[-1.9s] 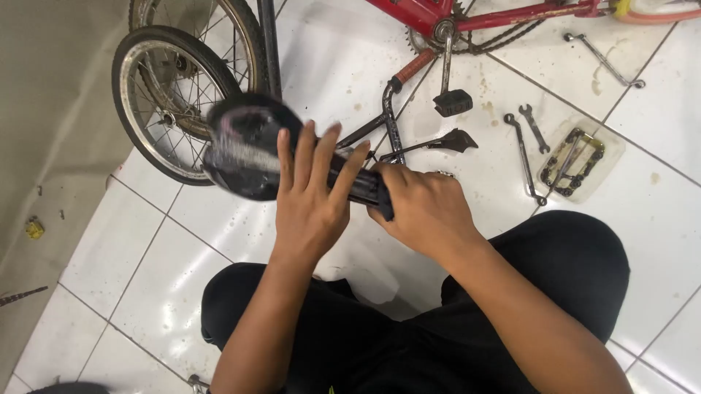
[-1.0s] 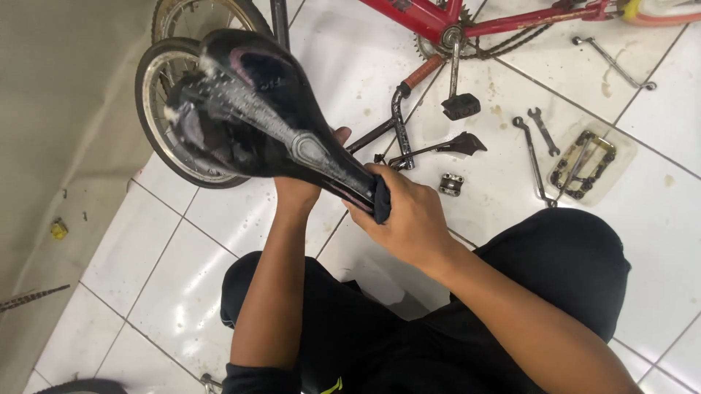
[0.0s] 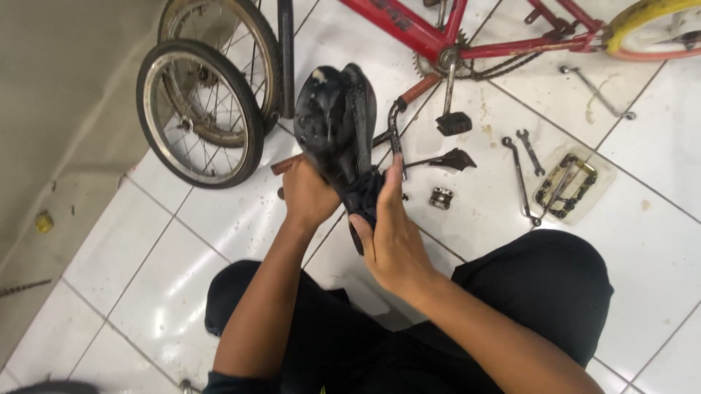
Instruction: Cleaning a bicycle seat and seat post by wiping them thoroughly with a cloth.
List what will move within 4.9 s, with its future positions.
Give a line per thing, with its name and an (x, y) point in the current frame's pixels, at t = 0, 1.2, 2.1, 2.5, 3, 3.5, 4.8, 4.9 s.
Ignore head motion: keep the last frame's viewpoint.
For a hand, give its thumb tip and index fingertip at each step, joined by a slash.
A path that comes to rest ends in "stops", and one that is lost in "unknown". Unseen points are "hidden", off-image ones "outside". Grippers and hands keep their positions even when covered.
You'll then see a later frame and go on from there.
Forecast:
black bicycle saddle with seat post: (342, 142) (378, 182) (362, 186) (364, 192) (364, 183) (348, 180) (368, 170) (379, 177)
dark navy cloth: (372, 192) hidden hidden (426, 147) (411, 144) (397, 140) (404, 167) (407, 131)
left hand: (345, 169)/(332, 186) (347, 204)/(340, 199) (351, 201)/(341, 206) (354, 202)/(335, 214) (355, 196)/(343, 183) (355, 180)/(374, 145) (368, 218)/(367, 165) (379, 222)/(375, 164)
right hand: (357, 214)/(390, 162) (349, 187)/(344, 168) (370, 140)/(353, 125) (413, 149)/(423, 109) (402, 140)/(393, 113) (369, 186)/(351, 158) (381, 183)/(370, 172) (405, 141)/(397, 118)

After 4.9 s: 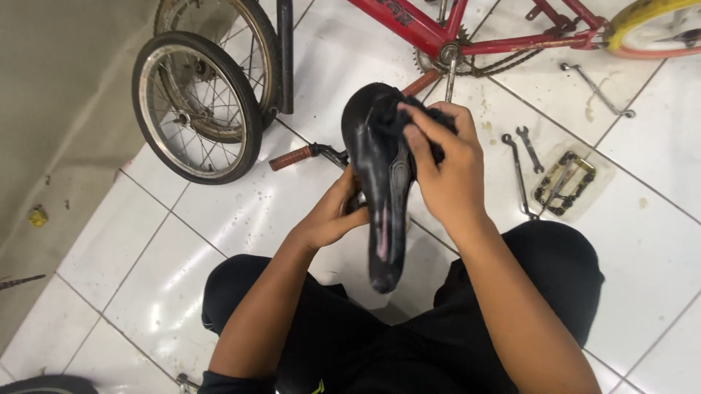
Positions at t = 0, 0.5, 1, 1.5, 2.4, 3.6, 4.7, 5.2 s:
black bicycle saddle with seat post: (381, 170) (384, 183) (348, 130) (337, 117) (364, 136) (383, 173) (368, 179) (363, 172)
dark navy cloth: (411, 123) (415, 146) (382, 179) (364, 165) (372, 166) (395, 144) (395, 125) (416, 139)
left hand: (381, 214)/(377, 157) (376, 207)/(359, 168) (348, 181)/(339, 140) (343, 165)/(323, 122) (364, 188)/(346, 153) (361, 199)/(360, 161) (350, 208)/(344, 169) (343, 206)/(334, 165)
right hand: (409, 132)/(402, 109) (393, 152)/(382, 140) (387, 190)/(375, 187) (368, 182)/(361, 174) (363, 175)/(358, 166) (384, 149)/(381, 136) (395, 142)/(394, 115) (401, 145)/(401, 127)

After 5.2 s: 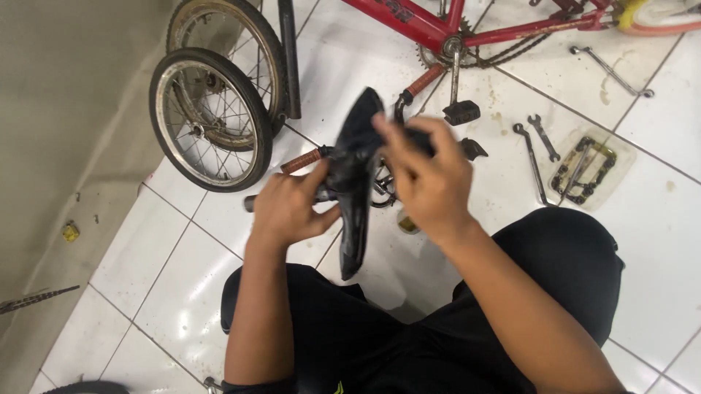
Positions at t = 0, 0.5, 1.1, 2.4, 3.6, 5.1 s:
black bicycle saddle with seat post: (355, 173) (370, 184) (391, 177) (369, 170) (353, 168) (357, 180)
dark navy cloth: (400, 137) (403, 145) (407, 166) (403, 147) (368, 161) (377, 155)
left hand: (338, 208)/(325, 168) (364, 211)/(353, 179) (377, 202)/(369, 172) (353, 203)/(346, 169) (338, 198)/(329, 165) (340, 208)/(333, 173)
right hand: (386, 144)/(383, 125) (409, 151)/(413, 124) (422, 146)/(429, 122) (388, 151)/(389, 112) (362, 174)/(357, 130) (374, 184)/(369, 143)

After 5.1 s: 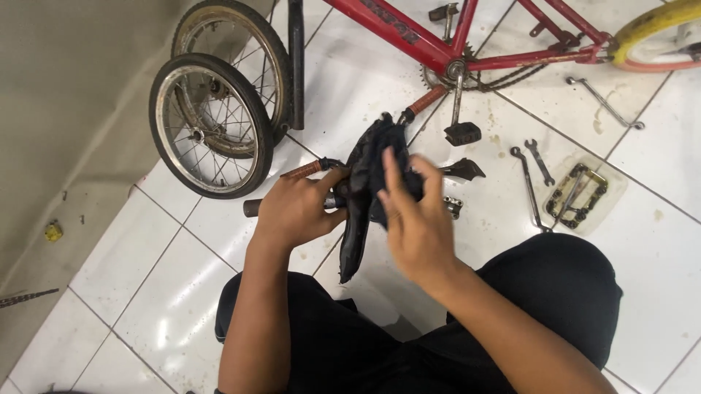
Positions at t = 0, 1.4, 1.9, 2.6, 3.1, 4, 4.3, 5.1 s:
black bicycle saddle with seat post: (361, 188) (352, 165) (342, 147) (300, 112) (296, 109) (356, 167) (362, 178) (373, 188)
dark navy cloth: (389, 164) (346, 203) (351, 199) (352, 232) (344, 220) (408, 152) (393, 197) (413, 154)
left hand: (343, 215)/(338, 179) (326, 201)/(324, 165) (325, 188)/(314, 148) (304, 157)/(280, 119) (304, 155)/(281, 123) (345, 205)/(353, 171) (345, 216)/(352, 186) (368, 225)/(365, 201)
right hand: (383, 192)/(383, 152) (369, 223)/(340, 200) (378, 215)/(338, 191) (386, 252)/(347, 230) (373, 241)/(342, 224) (413, 171)/(397, 146) (392, 208)/(377, 192) (408, 174)/(404, 149)

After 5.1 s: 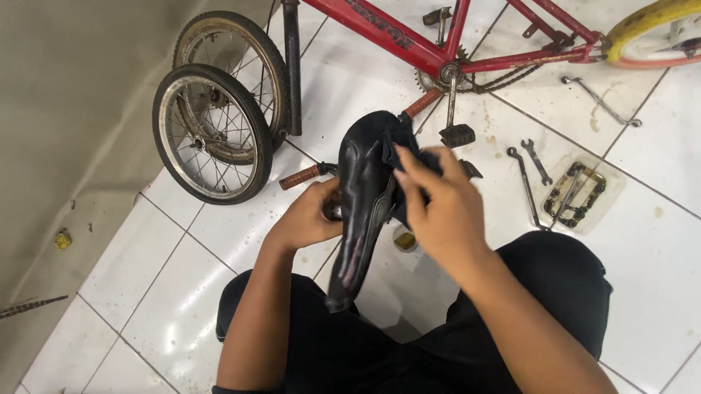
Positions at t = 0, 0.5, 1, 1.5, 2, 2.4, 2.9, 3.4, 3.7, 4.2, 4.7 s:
black bicycle saddle with seat post: (367, 188) (375, 184) (370, 184) (350, 187) (352, 183) (373, 186) (364, 172) (368, 177) (370, 160) (349, 144) (354, 177)
dark navy cloth: (401, 153) (406, 165) (431, 148) (399, 165) (389, 193) (423, 133) (333, 183) (304, 234) (360, 158) (366, 188) (367, 215)
left hand: (363, 226)/(359, 202) (362, 215)/(353, 187) (361, 219)/(347, 201) (339, 223)/(348, 198) (346, 222)/(345, 203) (367, 221)/(367, 198) (346, 218)/(351, 199) (352, 200)/(354, 183) (354, 185)/(356, 173) (337, 175)/(365, 169) (329, 188)/(360, 190)
right hand: (396, 174)/(392, 149) (406, 152)/(410, 124) (444, 137)/(442, 104) (401, 176)/(386, 151) (370, 211)/(365, 186) (403, 152)/(410, 120) (353, 241)/(336, 210) (323, 270)/(304, 249) (365, 171)/(356, 150) (381, 165)/(359, 146) (382, 197)/(364, 170)

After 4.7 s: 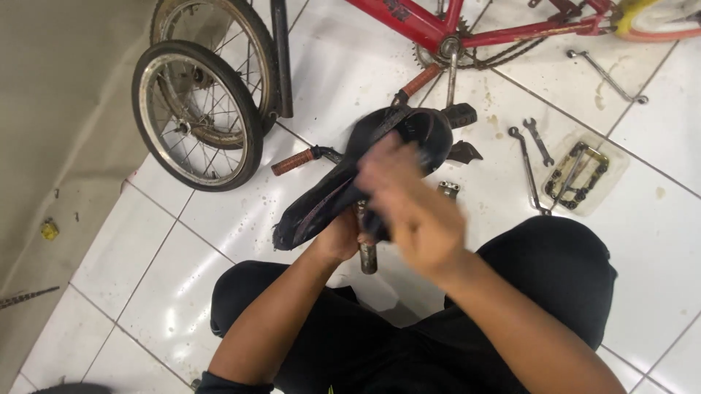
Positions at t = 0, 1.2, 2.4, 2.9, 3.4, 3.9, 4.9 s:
black bicycle saddle with seat post: (359, 170) (345, 166) (371, 168) (321, 159) (334, 162) (341, 157) (349, 163)
dark navy cloth: (377, 213) (413, 156) (452, 176) (409, 189) (416, 164) (415, 147) (380, 156)
left hand: (333, 181)/(365, 184) (337, 184)/(356, 201) (373, 213)/(339, 119) (307, 190)/(315, 107) (284, 149)/(324, 145) (290, 145)/(335, 175) (314, 157)/(369, 168)
right hand: (392, 194)/(376, 167) (433, 147)/(415, 125) (460, 156)/(466, 149) (405, 163)/(403, 148) (418, 183)/(430, 136) (394, 178)/(404, 132) (377, 188)/(384, 141)

